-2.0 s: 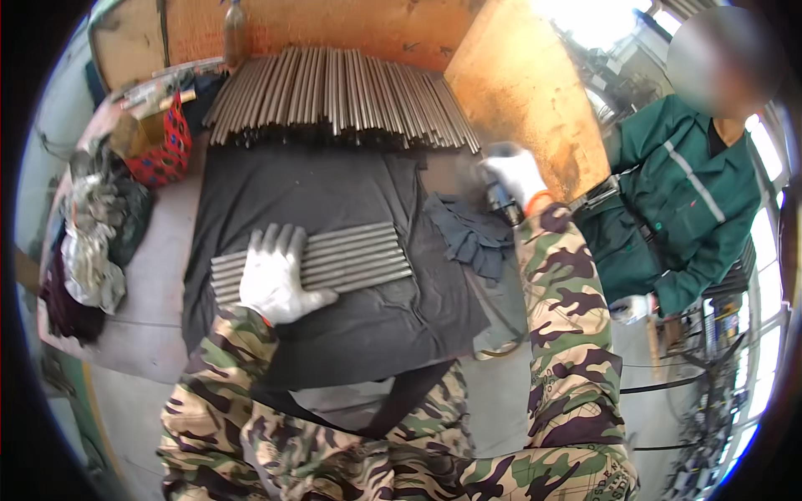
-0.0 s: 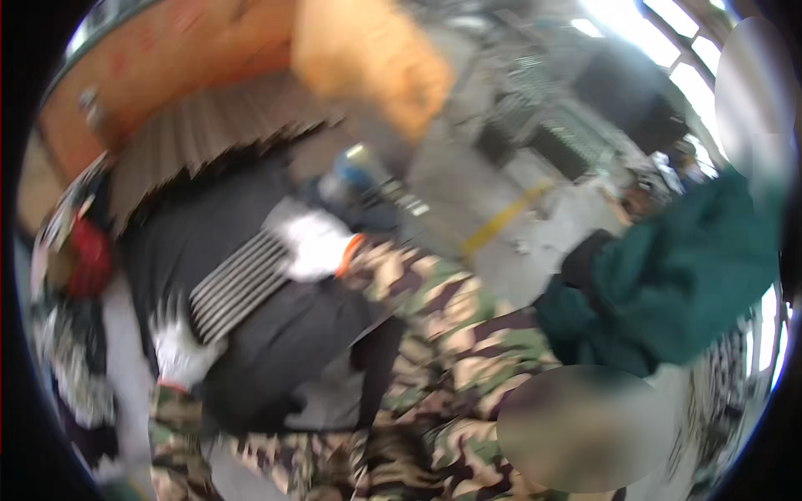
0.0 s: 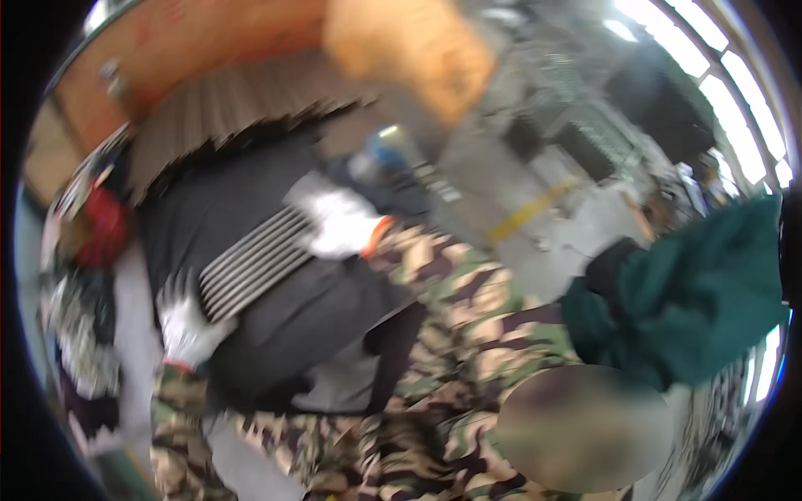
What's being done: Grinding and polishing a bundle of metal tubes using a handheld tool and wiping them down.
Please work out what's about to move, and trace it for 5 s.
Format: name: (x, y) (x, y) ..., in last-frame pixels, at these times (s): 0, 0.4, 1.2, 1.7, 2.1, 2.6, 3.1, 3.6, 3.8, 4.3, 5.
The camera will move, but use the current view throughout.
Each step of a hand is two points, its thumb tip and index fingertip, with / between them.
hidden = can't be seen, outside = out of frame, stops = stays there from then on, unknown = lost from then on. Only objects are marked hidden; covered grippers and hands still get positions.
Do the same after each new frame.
right hand: (298, 240)/(293, 200) (304, 251)/(296, 203) (334, 252)/(323, 195) (305, 263)/(302, 205) (302, 263)/(299, 206) (302, 263)/(298, 205) (300, 265)/(296, 208) (284, 267)/(282, 208) (284, 260)/(287, 201) stops

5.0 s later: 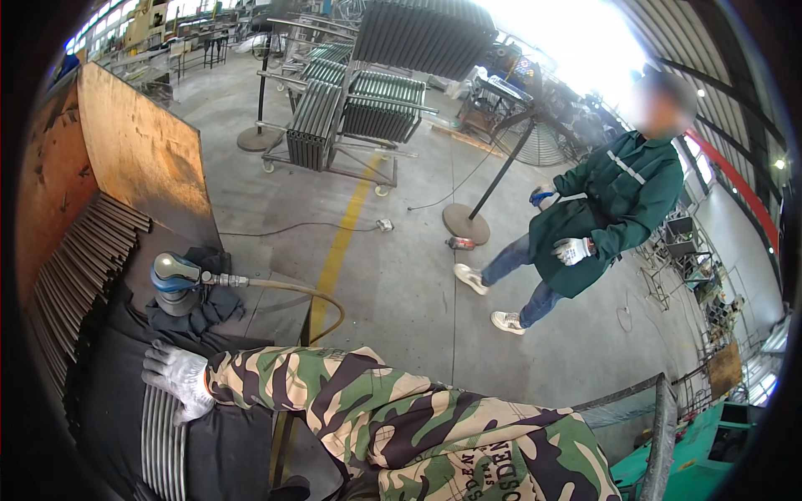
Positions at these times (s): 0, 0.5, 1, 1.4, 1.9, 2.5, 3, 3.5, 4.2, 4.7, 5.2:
left hand: (189, 500)/(135, 479) outside/(136, 480) (190, 498)/(137, 476) outside/(143, 483) outside/(144, 483) (198, 485)/(140, 476) stops
right hand: (183, 423)/(144, 373) (183, 424)/(146, 372) (185, 419)/(149, 367) (185, 417)/(153, 368) (185, 416)/(150, 371) (184, 408)/(151, 363) (187, 403)/(155, 358) (183, 409)/(151, 366) stops

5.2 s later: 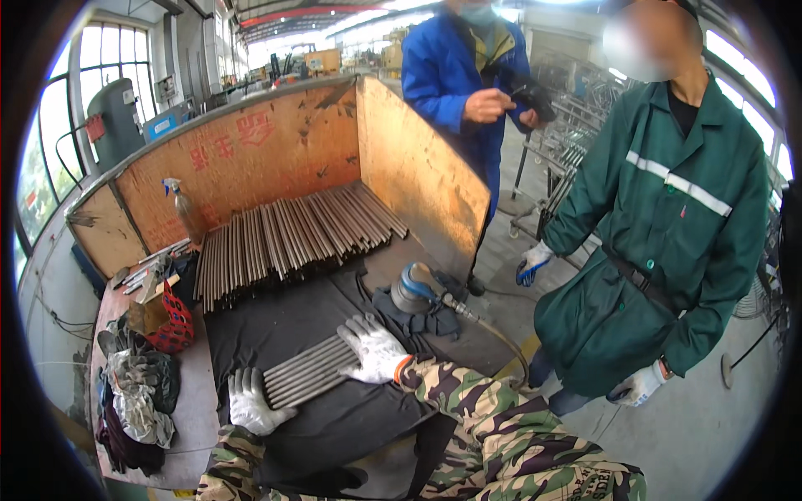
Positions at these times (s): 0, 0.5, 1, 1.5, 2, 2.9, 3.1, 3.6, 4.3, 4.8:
right hand: (341, 370)/(343, 326) (343, 370)/(345, 326) (342, 372)/(344, 328) (341, 369)/(343, 327) (389, 300)/(381, 284) (441, 235)/(434, 227) (391, 342)/(379, 322) (382, 366)/(378, 337) (384, 366)/(379, 337) (375, 366)/(372, 339)

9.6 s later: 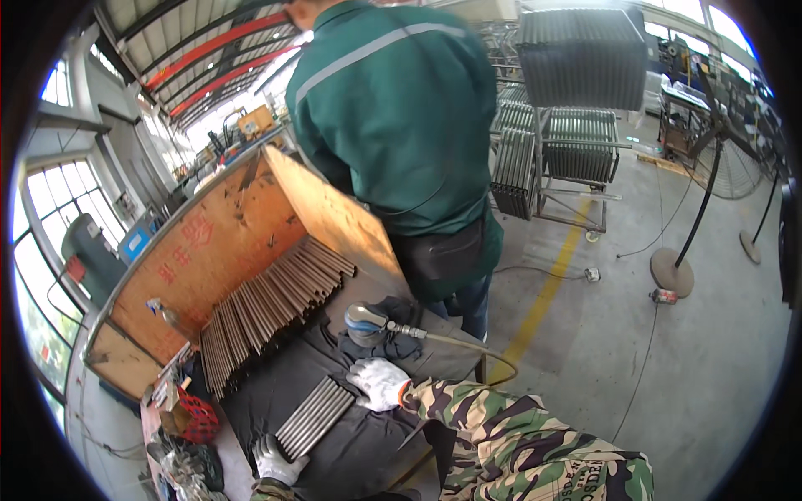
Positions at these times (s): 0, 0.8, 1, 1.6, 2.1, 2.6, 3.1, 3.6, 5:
left hand: (306, 461)/(266, 436) (317, 451)/(276, 424) (315, 453)/(273, 427) (320, 451)/(277, 427) (324, 451)/(280, 426) (323, 449)/(281, 425) (325, 448)/(281, 426) (324, 449)/(282, 425) (324, 440)/(280, 416)
right hand: (359, 401)/(354, 378) (358, 401)/(352, 378) (360, 401)/(353, 377) (366, 399)/(357, 373) (370, 398)/(358, 372) (369, 397)/(359, 371) (371, 396)/(359, 371) (371, 396)/(360, 371) (373, 384)/(357, 365)

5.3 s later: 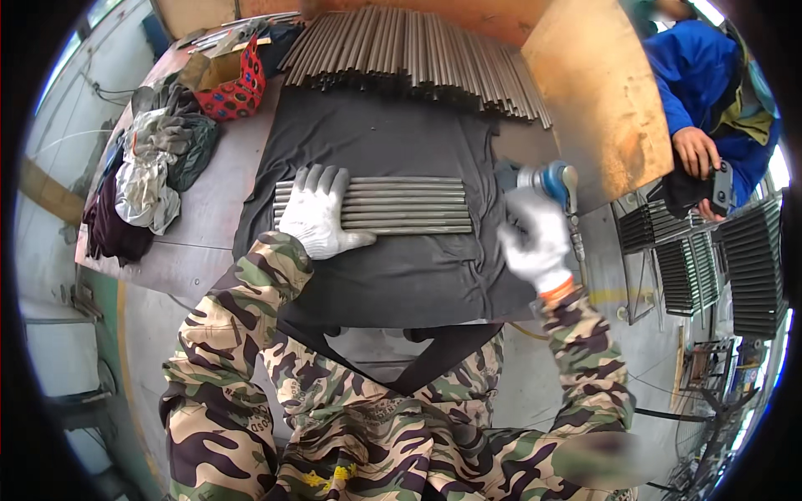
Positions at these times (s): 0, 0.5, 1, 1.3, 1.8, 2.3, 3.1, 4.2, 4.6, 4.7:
blue pneumatic orbital sander: (551, 185) (551, 185) (551, 185) (551, 185) (551, 185) (551, 185) (566, 162) (448, 184) (417, 201) (411, 191)
small bundle of metal tubes: (372, 207) (374, 212) (365, 205) (374, 210) (373, 210) (396, 195) (373, 201) (377, 201) (372, 206) (373, 209)
left hand: (364, 240)/(345, 172) (354, 248)/(339, 178) (308, 244)/(294, 177) (316, 246)/(305, 178) (322, 246)/(307, 177) (346, 226)/(327, 157) (351, 229)/(324, 163) (352, 195)/(325, 157) (353, 201)/(327, 163) (348, 208)/(329, 167)
right hand: (504, 220)/(514, 191) (537, 177)/(560, 152) (425, 188)/(434, 159) (438, 187)/(443, 157) (420, 193)/(427, 175) (477, 191)/(475, 175) (564, 161)/(572, 138) (446, 176)/(451, 154) (417, 188)/(420, 167) (410, 186)/(413, 163)

